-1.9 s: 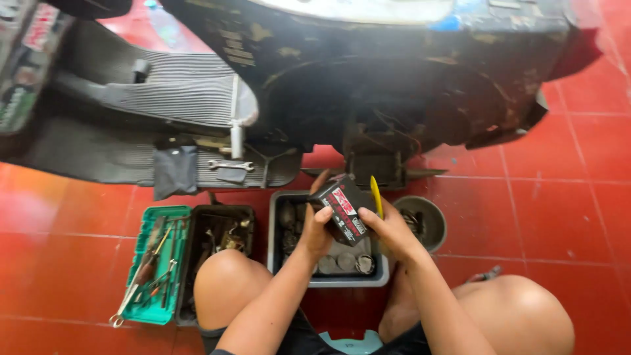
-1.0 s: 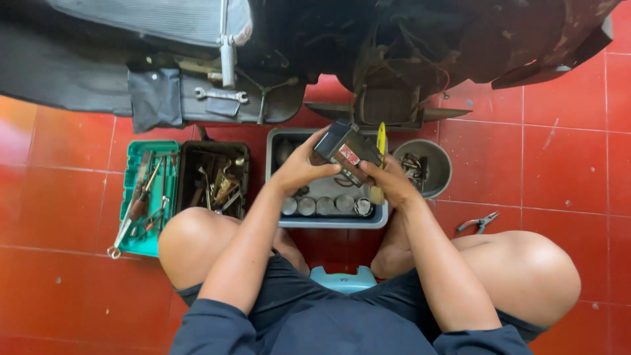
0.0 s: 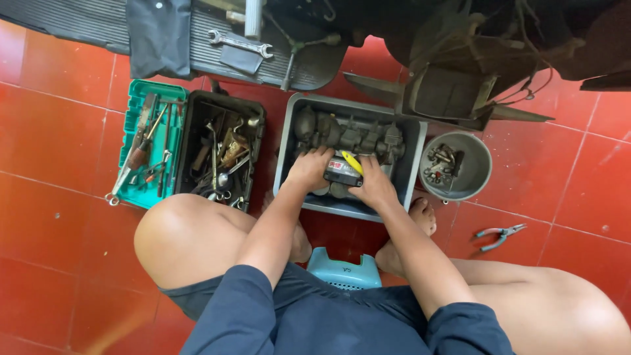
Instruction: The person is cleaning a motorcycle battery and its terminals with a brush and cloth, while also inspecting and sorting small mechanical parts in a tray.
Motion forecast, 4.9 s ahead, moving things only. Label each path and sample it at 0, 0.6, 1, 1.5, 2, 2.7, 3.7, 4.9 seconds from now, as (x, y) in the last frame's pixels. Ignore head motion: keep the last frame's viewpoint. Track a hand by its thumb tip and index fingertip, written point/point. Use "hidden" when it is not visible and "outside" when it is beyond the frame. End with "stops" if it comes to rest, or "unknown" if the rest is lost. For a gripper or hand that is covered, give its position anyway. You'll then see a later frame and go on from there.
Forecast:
yellow-handled paintbrush: (355, 165) (355, 165) (362, 159) (352, 158) (364, 153) (331, 117) (281, 59) (278, 63)
dirty white cloth: hidden hidden hidden hidden hidden hidden outside (403, 120)
left hand: (326, 183)/(332, 154) (324, 183)/(328, 151) (332, 177)/(337, 150) (321, 175)/(331, 144) (338, 160)/(338, 149) (305, 106)/(300, 101) (273, 94)/(270, 86) (365, 185)/(380, 137)
right hand: (350, 190)/(359, 158) (345, 189)/(357, 158) (352, 182)/(365, 154) (351, 180)/(358, 155) (362, 153)/(367, 153) (387, 150)/(382, 156) (304, 139)/(299, 137) (413, 141)/(401, 139)

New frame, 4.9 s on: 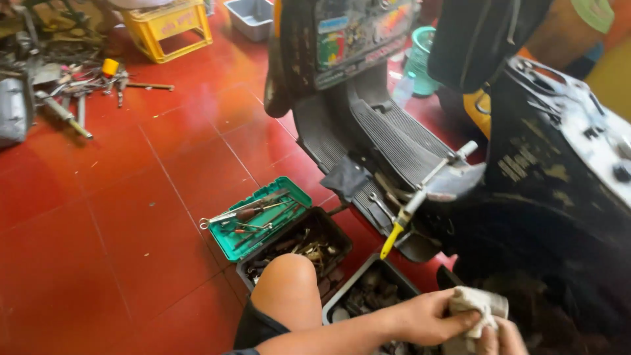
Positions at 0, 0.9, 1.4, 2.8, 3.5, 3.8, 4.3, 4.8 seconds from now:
dirty white cloth: (478, 314) outside (442, 342) (443, 309) (451, 350) (439, 340) (428, 313) (465, 336)
left hand: (474, 318)/(480, 304) (424, 306)/(419, 319) (444, 336)/(439, 331) (412, 289)/(415, 296) (421, 348)/(416, 348) outside (411, 311)/(402, 322) outside
right hand: (483, 330)/(470, 326) outside (456, 348)/(450, 337) (463, 351)/(465, 335) (488, 349)/(475, 338) (455, 346)/(456, 339) (427, 347)/(420, 344) (476, 344)/(473, 329)

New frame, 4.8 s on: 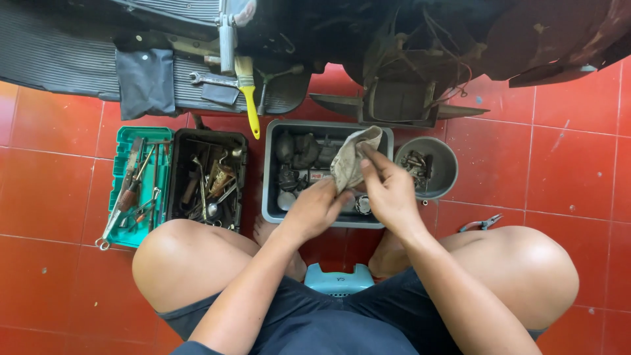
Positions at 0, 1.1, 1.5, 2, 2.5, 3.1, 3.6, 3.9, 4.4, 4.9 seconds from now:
dirty white cloth: (353, 160) (343, 172) (344, 178) (338, 171) (332, 184) (328, 171) (337, 180) (339, 190) (388, 166) (397, 167)
left hand: (358, 193)/(343, 195) (334, 172)/(313, 140) (322, 166)/(327, 167) (319, 182)/(302, 134) (329, 172)/(335, 164) (295, 170)/(308, 148) (280, 148)/(293, 133) (321, 178)/(323, 156) (321, 197)/(320, 171) (316, 194)/(322, 171)
right hand: (363, 162)/(357, 146) (369, 162)/(370, 164) (357, 184)/(374, 133) (376, 166)/(381, 158) (366, 168)/(350, 161) (380, 179)/(358, 169) (379, 175)/(367, 156) (375, 215)/(361, 160) (380, 174)/(393, 178) (403, 167)/(404, 172)

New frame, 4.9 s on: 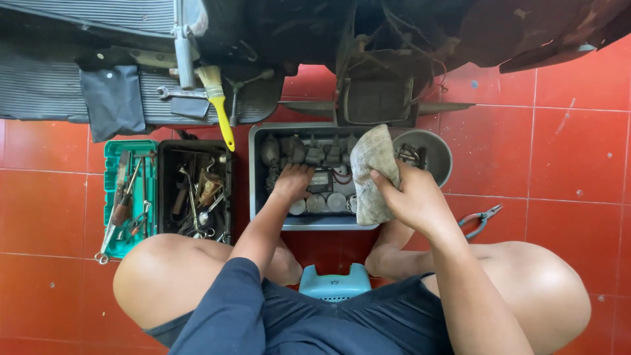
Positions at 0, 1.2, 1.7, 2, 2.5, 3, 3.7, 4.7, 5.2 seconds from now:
black motorcycle battery: (317, 181) (300, 173) (297, 154) (288, 154) (309, 152) (302, 153) (324, 189) (272, 166) (296, 169)
dirty white cloth: (373, 174) (412, 160) (289, 247) (395, 153) (343, 154) (292, 233) (369, 155) (331, 212) (331, 213)
left hand: (307, 195)/(311, 171) (309, 187)/(272, 145) (279, 153)/(261, 137) (257, 152)/(277, 152) (287, 155)/(311, 164) (276, 154)/(300, 162) (317, 203)/(307, 155) (285, 181)/(217, 134) (320, 209)/(294, 155)
right hand: (377, 174)/(382, 177) (435, 164)/(431, 156) (310, 262)/(295, 251) (408, 165)/(409, 150) (337, 203)/(329, 175) (309, 250)/(288, 230) (368, 180)/(358, 175) (352, 202)/(347, 200) (346, 205)/(335, 204)

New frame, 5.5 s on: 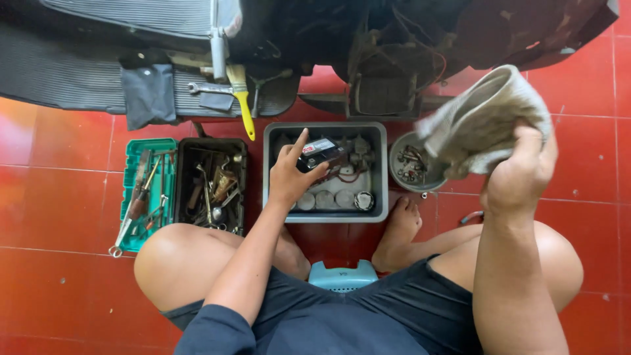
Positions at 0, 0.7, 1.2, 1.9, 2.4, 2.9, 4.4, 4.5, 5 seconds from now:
black motorcycle battery: (319, 154) (329, 181) (336, 180) (328, 183) (329, 180) (325, 178) (310, 172) (310, 172) hidden
dirty white cloth: (483, 120) (478, 130) (469, 138) (435, 140) (394, 148) (365, 157) hidden hidden hidden
left hand: (326, 165)/(307, 129) (322, 195)/(339, 166) (325, 196)/(342, 166) (322, 198)/(326, 171) (325, 197)/(327, 168) (323, 170)/(318, 154) (275, 132)/(265, 132) (258, 122)/(245, 126) (263, 142)/(259, 144)
right hand: (519, 128)/(508, 115) (502, 147)/(493, 124) (489, 155)/(483, 129) (455, 156)/(446, 129) (411, 159)/(399, 142) (375, 162)/(371, 151) unknown

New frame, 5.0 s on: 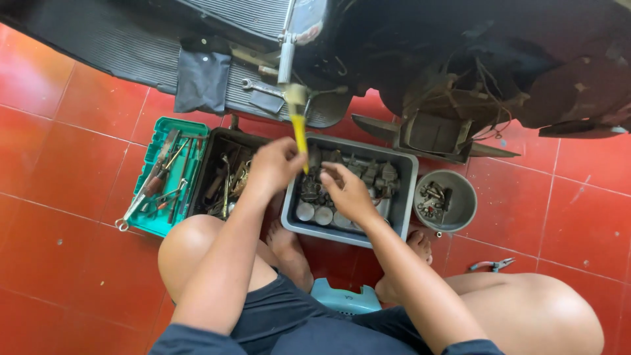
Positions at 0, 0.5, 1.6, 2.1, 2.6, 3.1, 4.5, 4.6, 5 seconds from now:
black motorcycle battery: hidden hidden hidden (361, 199) (401, 182) (366, 198) (357, 200) stops
yellow-handled paintbrush: (298, 123) (365, 182) (406, 207) (484, 158) (456, 145) (429, 164) (427, 174) (420, 176) (387, 184)
left hand: (308, 157)/(300, 157) (356, 200)/(349, 202) (350, 206)/(352, 191) (350, 216)/(361, 183) (377, 202)/(406, 162) (352, 212)/(370, 187) (348, 215)/(359, 194) (348, 216)/(353, 195) (358, 200)/(348, 191)
right hand: (323, 177)/(322, 169) (380, 200)/(380, 200) (410, 220)/(418, 216) (496, 175)/(484, 158) (466, 160)/(461, 148) (433, 180)/(439, 175) (430, 191)/(433, 182) (422, 194)/(426, 184) (390, 197)/(395, 201)

